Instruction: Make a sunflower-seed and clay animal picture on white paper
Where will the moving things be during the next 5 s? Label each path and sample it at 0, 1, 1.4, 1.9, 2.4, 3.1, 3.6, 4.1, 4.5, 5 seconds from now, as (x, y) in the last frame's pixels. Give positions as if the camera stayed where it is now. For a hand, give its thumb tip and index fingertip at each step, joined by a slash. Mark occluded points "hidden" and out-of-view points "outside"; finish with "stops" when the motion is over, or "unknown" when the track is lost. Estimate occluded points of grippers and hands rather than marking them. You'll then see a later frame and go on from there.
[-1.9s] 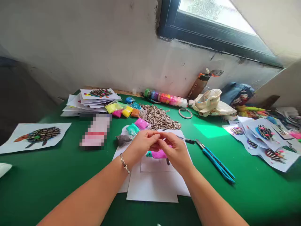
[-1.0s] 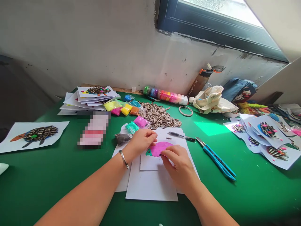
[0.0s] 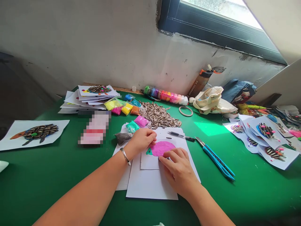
right hand: (167, 162)/(159, 160) (166, 165)/(160, 159) (163, 164)/(158, 159) (163, 163)/(159, 159) (160, 165)/(157, 159) (161, 163)/(158, 157) (161, 166)/(158, 161) (164, 163)/(160, 156) (164, 161)/(161, 155) (164, 160)/(160, 155)

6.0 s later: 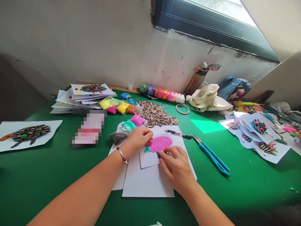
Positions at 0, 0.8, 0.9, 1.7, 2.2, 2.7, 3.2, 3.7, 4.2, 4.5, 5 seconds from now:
left hand: (153, 135)/(151, 140) (154, 136)/(154, 142) (155, 139)/(154, 145) (156, 141)/(154, 148) (156, 142)/(154, 147) (156, 142)/(154, 147) (158, 140)/(156, 146) (156, 142)/(154, 147) stops
right hand: (163, 158)/(159, 155) (170, 157)/(166, 152) (171, 159)/(166, 153) (167, 160)/(163, 153) (167, 160)/(162, 153) (167, 160)/(161, 152) (166, 161)/(160, 153) (160, 168)/(155, 156) (158, 168)/(154, 156) (157, 169)/(153, 155) (157, 169)/(153, 153)

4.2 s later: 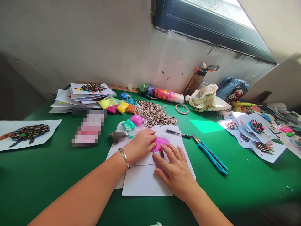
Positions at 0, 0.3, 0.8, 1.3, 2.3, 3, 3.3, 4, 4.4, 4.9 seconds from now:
left hand: (156, 142)/(154, 146) (156, 142)/(154, 146) (156, 142)/(154, 147) (156, 142)/(154, 146) (156, 142)/(154, 146) (157, 142)/(155, 147) (157, 143)/(154, 146) (157, 143)/(155, 146) (158, 141)/(156, 145) (148, 132)/(154, 131)
right hand: (157, 168)/(154, 155) (157, 168)/(153, 155) (156, 168)/(153, 153) (157, 167)/(154, 152) (155, 173)/(151, 158) (155, 171)/(153, 156) (156, 171)/(154, 155) (157, 170)/(156, 154) (157, 170)/(156, 154) (171, 145)/(164, 141)

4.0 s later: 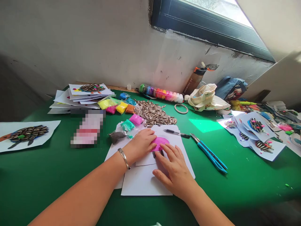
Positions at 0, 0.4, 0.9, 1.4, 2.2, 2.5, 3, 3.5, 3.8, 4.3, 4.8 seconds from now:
left hand: (156, 142)/(154, 146) (157, 141)/(156, 145) (147, 132)/(153, 131) (141, 127)/(148, 125) (150, 136)/(155, 137) (152, 140)/(154, 144) (150, 158)/(156, 142) (151, 155)/(156, 146) (151, 155)/(156, 148) stops
right hand: (156, 170)/(155, 153) (156, 169)/(155, 154) (170, 145)/(163, 141) (152, 127)/(150, 130) (165, 138)/(163, 139) (166, 139)/(161, 141) (159, 143)/(154, 145) (155, 148)/(150, 150) (154, 149)/(151, 153) stops

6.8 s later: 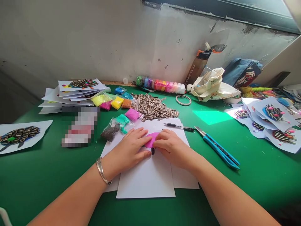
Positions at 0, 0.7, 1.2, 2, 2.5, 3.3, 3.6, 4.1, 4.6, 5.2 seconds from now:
left hand: (150, 151)/(154, 143) (150, 152)/(154, 143) (149, 152)/(154, 140) (149, 151)/(154, 141) (149, 152)/(154, 139) (150, 150)/(155, 138) (149, 150)/(153, 138) (151, 152)/(155, 149) (150, 157)/(155, 146) (147, 156)/(151, 149)
right hand: (157, 146)/(152, 150) (158, 147)/(152, 152) (158, 147)/(154, 153) (158, 147)/(154, 152) (156, 145)/(152, 150) (167, 137)/(161, 141) (166, 140)/(162, 146) stops

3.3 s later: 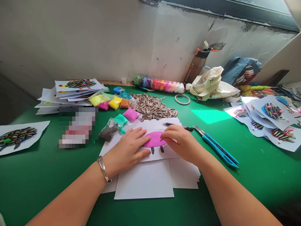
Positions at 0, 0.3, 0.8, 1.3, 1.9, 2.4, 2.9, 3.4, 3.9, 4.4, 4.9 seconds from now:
single sunflower seed: (162, 140) (160, 144) hidden hidden hidden hidden hidden hidden hidden (164, 148) (162, 150)
left hand: (149, 151)/(153, 138) (147, 150)/(152, 138) (149, 152)/(154, 149) (148, 157)/(154, 146) (146, 157)/(150, 149) (146, 158)/(149, 152) (147, 158)/(150, 153) (148, 160)/(150, 157) (147, 156)/(152, 150) (148, 156)/(153, 142) (148, 156)/(153, 143)
right hand: (165, 137)/(160, 141) (164, 140)/(160, 146) (164, 140)/(160, 145) (165, 140)/(159, 145) (164, 140)/(160, 145) (164, 140)/(160, 144) (164, 141)/(159, 146) (164, 141)/(159, 146) (165, 139)/(160, 143) (170, 147)/(164, 148) (167, 150)/(162, 152)

